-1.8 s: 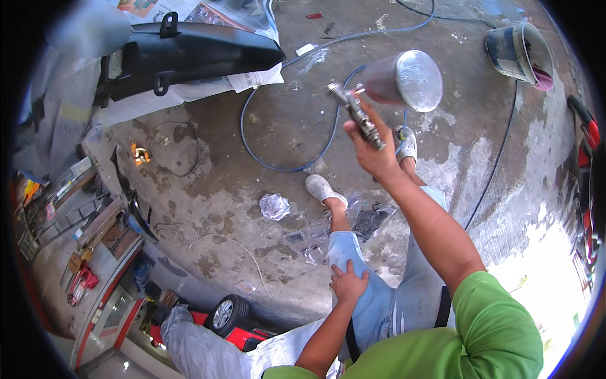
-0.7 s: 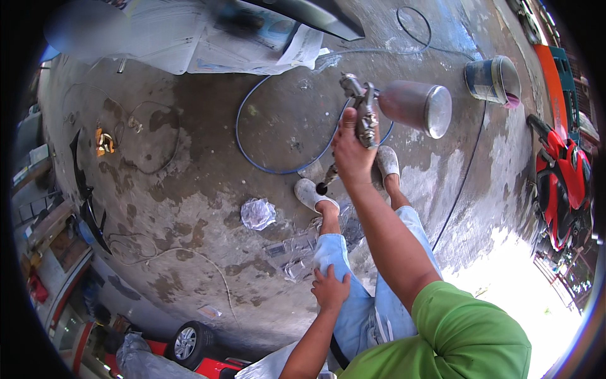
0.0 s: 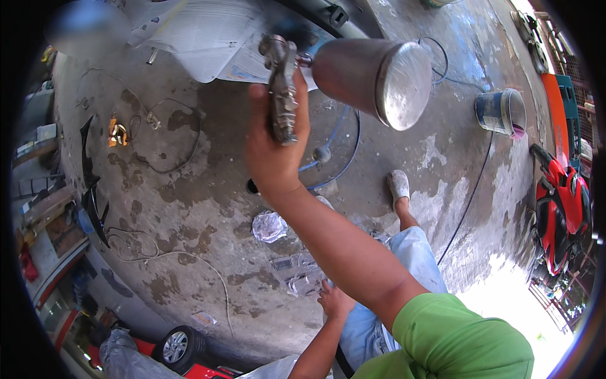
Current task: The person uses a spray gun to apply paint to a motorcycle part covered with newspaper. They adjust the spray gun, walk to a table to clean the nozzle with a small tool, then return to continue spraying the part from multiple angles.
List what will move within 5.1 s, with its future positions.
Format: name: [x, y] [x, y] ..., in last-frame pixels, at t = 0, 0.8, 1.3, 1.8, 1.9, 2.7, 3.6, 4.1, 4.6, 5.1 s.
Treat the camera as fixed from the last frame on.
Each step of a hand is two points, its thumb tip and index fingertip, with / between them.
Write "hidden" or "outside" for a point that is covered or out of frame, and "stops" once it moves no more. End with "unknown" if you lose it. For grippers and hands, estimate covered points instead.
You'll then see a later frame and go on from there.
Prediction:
metal spray gun with paint cup: [289, 83] [224, 61] [299, 47] [297, 88] [345, 87] [422, 34] outside [489, 15] [487, 42] [475, 6]
blue air hose: [322, 156] [322, 156] [322, 156] [322, 156] [322, 156] [354, 139] [460, 141] [489, 151] [468, 144] [449, 136]
left hand: [352, 289]/[337, 278] [350, 282]/[335, 275] [351, 282]/[336, 276] [351, 282]/[337, 275] [352, 281]/[338, 275] [355, 171]/[350, 169] [394, 154]/[385, 134] [410, 166]/[407, 157] [412, 167]/[413, 160] [405, 147]/[404, 138]
right hand: [253, 89]/[294, 55] [203, 74]/[216, 41] [264, 57]/[302, 16] [258, 105]/[289, 71] [312, 96]/[319, 90] [454, 57]/[392, 63] outside [474, 17]/[464, 31] [480, 38]/[466, 57] [462, 6]/[460, 20]

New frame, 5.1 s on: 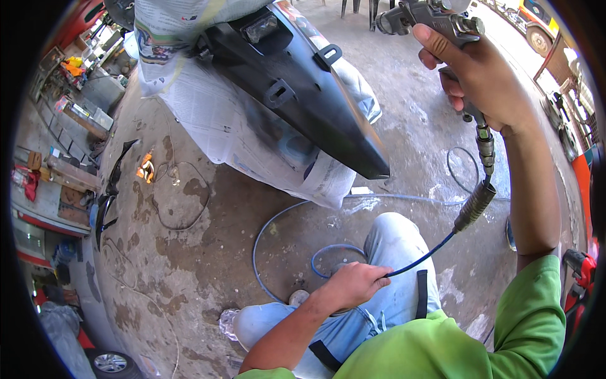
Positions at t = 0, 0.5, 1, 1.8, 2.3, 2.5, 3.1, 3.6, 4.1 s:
metal spray gun with paint cup: [440, 19] [454, 105] [490, 99] [506, 152] [463, 134] [442, 95] [394, 28] [488, 213] [388, 291]
blue air hose: [393, 274] [395, 284] [408, 273] [423, 268] [470, 249] [474, 241] [456, 242] [338, 288] [212, 277]
left hand: [389, 283]/[392, 271] [381, 299]/[382, 290] [377, 295]/[379, 288] [381, 306]/[388, 281] [411, 311]/[416, 273] [421, 310]/[418, 271] [415, 297]/[394, 254] [309, 308]/[320, 285] [212, 287]/[211, 280]
right hand: [413, 20]/[438, 63] [440, 106]/[450, 158] [453, 84]/[451, 91] [493, 101]/[474, 105] [469, 158]/[456, 141] [446, 114]/[435, 108] [393, 45]/[390, 44] [479, 227]/[471, 220] [364, 287]/[364, 284]

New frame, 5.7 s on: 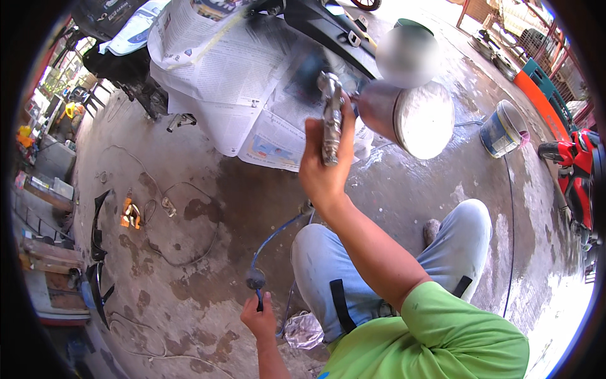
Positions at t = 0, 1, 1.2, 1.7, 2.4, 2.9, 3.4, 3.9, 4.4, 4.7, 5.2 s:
metal spray gun with paint cup: [339, 114] [305, 105] [309, 106] [389, 23] [435, 86] [457, 86] [502, 107] [515, 91] [469, 23] outside outside
blue air hose: [256, 279] [266, 282] [273, 277] [279, 265] [324, 240] [332, 261] [394, 301] [454, 286] [451, 242] [470, 201] [483, 168]
left hand: [267, 295]/[262, 294] [276, 297]/[270, 298] [284, 294]/[278, 296] [288, 285]/[281, 287] [339, 265]/[318, 249] [342, 282]/[329, 277] [396, 322]/[387, 322] [459, 296]/[445, 307] [446, 263]/[434, 269] [496, 212]/[491, 226] [515, 159]/[517, 176]
right hand: [309, 126]/[344, 93] [275, 116]/[292, 85] [285, 117]/[301, 89] [349, 22]/[360, 23] [428, 86]/[410, 92] [455, 92]/[438, 85] [507, 120]/[491, 94] [526, 98]/[508, 92] [479, 25]/[459, 22] outside outside

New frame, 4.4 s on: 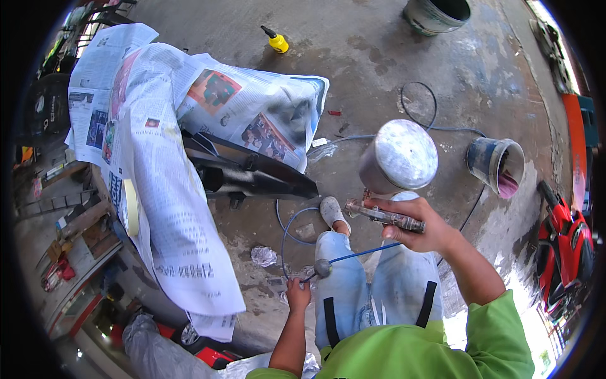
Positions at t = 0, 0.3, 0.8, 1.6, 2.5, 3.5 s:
metal spray gun with paint cup: [390, 207] [325, 119] [224, 56] [243, 68] [271, 71] [399, 159]
blue air hose: [323, 268] [350, 254] [376, 241] [402, 220] [412, 206] [401, 231]
left hand: [307, 281]/[300, 280] [350, 279]/[344, 281] [397, 262]/[394, 269] [419, 246]/[415, 249] [438, 233]/[435, 236] [414, 267]/[412, 268]
right hand: [380, 235]/[368, 203] [343, 153]/[309, 129] [227, 67]/[221, 70] [248, 85]/[245, 85] [275, 79]/[275, 91] [398, 184]/[382, 160]

